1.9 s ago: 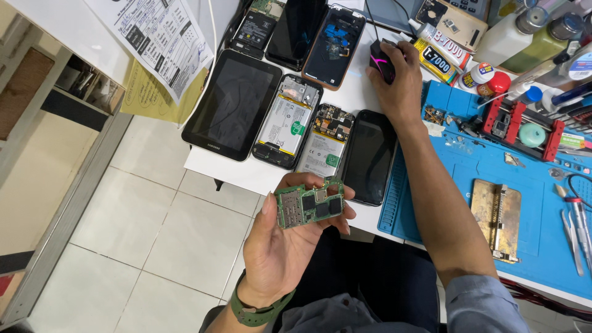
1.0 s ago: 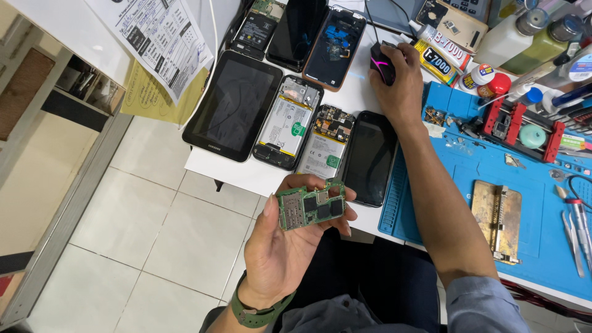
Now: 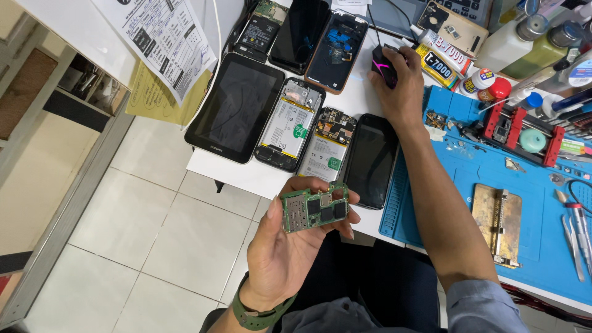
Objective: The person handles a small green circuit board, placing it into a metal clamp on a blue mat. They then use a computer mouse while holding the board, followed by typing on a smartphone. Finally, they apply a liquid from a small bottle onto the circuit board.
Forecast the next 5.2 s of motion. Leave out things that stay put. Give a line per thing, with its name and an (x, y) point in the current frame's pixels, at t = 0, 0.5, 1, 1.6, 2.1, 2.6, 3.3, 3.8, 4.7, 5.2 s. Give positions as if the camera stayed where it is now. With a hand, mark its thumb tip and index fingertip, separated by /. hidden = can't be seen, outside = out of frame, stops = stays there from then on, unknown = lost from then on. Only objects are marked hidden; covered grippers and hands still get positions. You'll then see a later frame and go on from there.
small green circuit board: (314, 208) (313, 209) (313, 208) (313, 208) (314, 208) (314, 207) (315, 207) (315, 208) (296, 218) (290, 230)
left hand: (278, 203)/(327, 191) (277, 203)/(326, 191) (277, 202)/(326, 190) (277, 202)/(325, 190) (277, 201)/(326, 191) (278, 201)/(326, 190) (278, 201)/(326, 189) (278, 201)/(326, 190) (254, 213)/(309, 199) (244, 224)/(303, 207)

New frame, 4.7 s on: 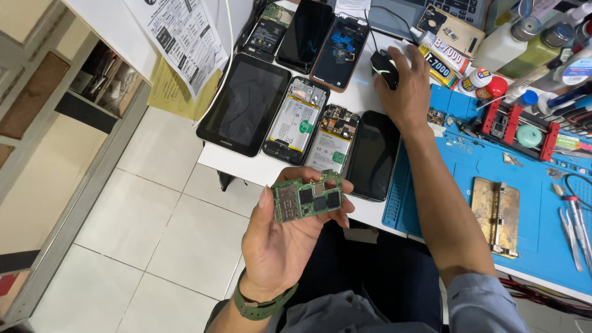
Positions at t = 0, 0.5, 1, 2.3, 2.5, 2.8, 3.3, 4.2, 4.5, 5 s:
small green circuit board: (307, 198) (301, 208) (310, 205) (312, 202) (312, 202) (312, 202) (277, 199) (275, 194) (281, 214) (364, 181)
left hand: (269, 192)/(318, 181) (260, 201)/(313, 187) (269, 199)/(320, 185) (275, 196)/(325, 184) (274, 196)/(325, 184) (273, 195)/(325, 184) (235, 195)/(290, 178) (230, 191)/(285, 173) (221, 210)/(298, 187) (285, 180)/(385, 150)
right hand: (378, 76)/(390, 50) (379, 78)/(385, 55) (379, 78)/(384, 56) (378, 78)/(386, 55) (379, 78)/(385, 54) (379, 79)/(385, 55) (394, 57)/(412, 32) (354, 165)/(406, 140) (369, 175)/(406, 150) (422, 192)/(430, 174)

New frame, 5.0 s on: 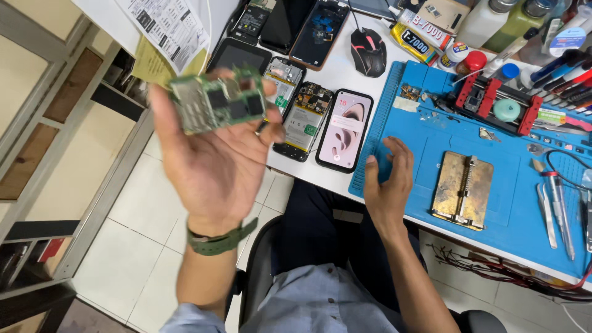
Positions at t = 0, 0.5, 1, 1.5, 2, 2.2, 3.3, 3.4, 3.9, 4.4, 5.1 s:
small green circuit board: (217, 102) (267, 139) (270, 135) (268, 136) (269, 133) (275, 118) (297, 129) stops
smartphone in black case: (345, 130) (345, 130) (345, 130) (345, 130) (345, 130) (345, 128) (341, 148) (328, 173) (342, 210) (338, 204) (343, 206)
left hand: (158, 99)/(238, 81) (232, 133)/(276, 124) (239, 124)/(278, 118) (237, 125)/(277, 120) (236, 123)/(277, 120) (247, 110)/(279, 105) (319, 180)/(305, 147) (319, 198)/(303, 154) (321, 261)/(303, 180) (304, 257)/(297, 180) (307, 244)/(296, 182)
right hand: (374, 159)/(384, 142) (372, 161)/(376, 146) (361, 157)/(370, 137) (351, 140)/(353, 118) (344, 145)/(373, 116) (334, 144)/(372, 117) (321, 179)/(376, 139) (310, 212)/(357, 173) (362, 251)/(376, 191) (344, 254)/(373, 187) (343, 253)/(376, 192)

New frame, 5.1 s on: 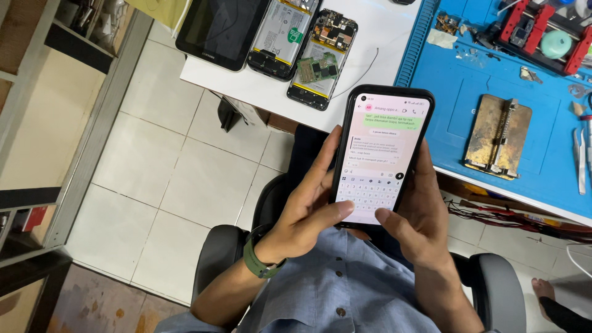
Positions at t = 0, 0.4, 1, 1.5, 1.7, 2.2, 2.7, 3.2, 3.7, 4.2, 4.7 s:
left hand: (349, 203)/(330, 132) (350, 210)/(333, 132) (349, 209)/(333, 132) (352, 215)/(335, 134) (353, 222)/(338, 134) (356, 222)/(336, 134) (354, 225)/(335, 134) (353, 221)/(337, 135) stops
right hand: (383, 210)/(421, 141) (384, 216)/(422, 142) (391, 215)/(422, 143) (385, 218)/(425, 144) (383, 215)/(427, 140) (375, 220)/(425, 140) (393, 215)/(424, 143) (387, 219)/(426, 144) (387, 221)/(424, 145) (394, 223)/(427, 147) (390, 219)/(426, 145)

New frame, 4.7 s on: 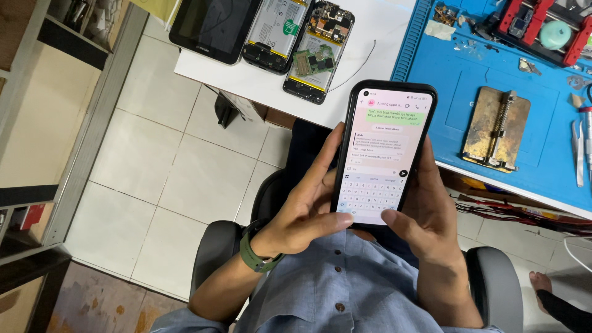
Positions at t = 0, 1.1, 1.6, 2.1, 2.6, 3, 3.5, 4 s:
right hand: (388, 212)/(424, 137) (376, 220)/(428, 138) (389, 206)/(427, 140) (379, 217)/(427, 137) (381, 217)/(427, 139) (381, 219)/(427, 139) (380, 214)/(428, 140) (385, 209)/(429, 140)

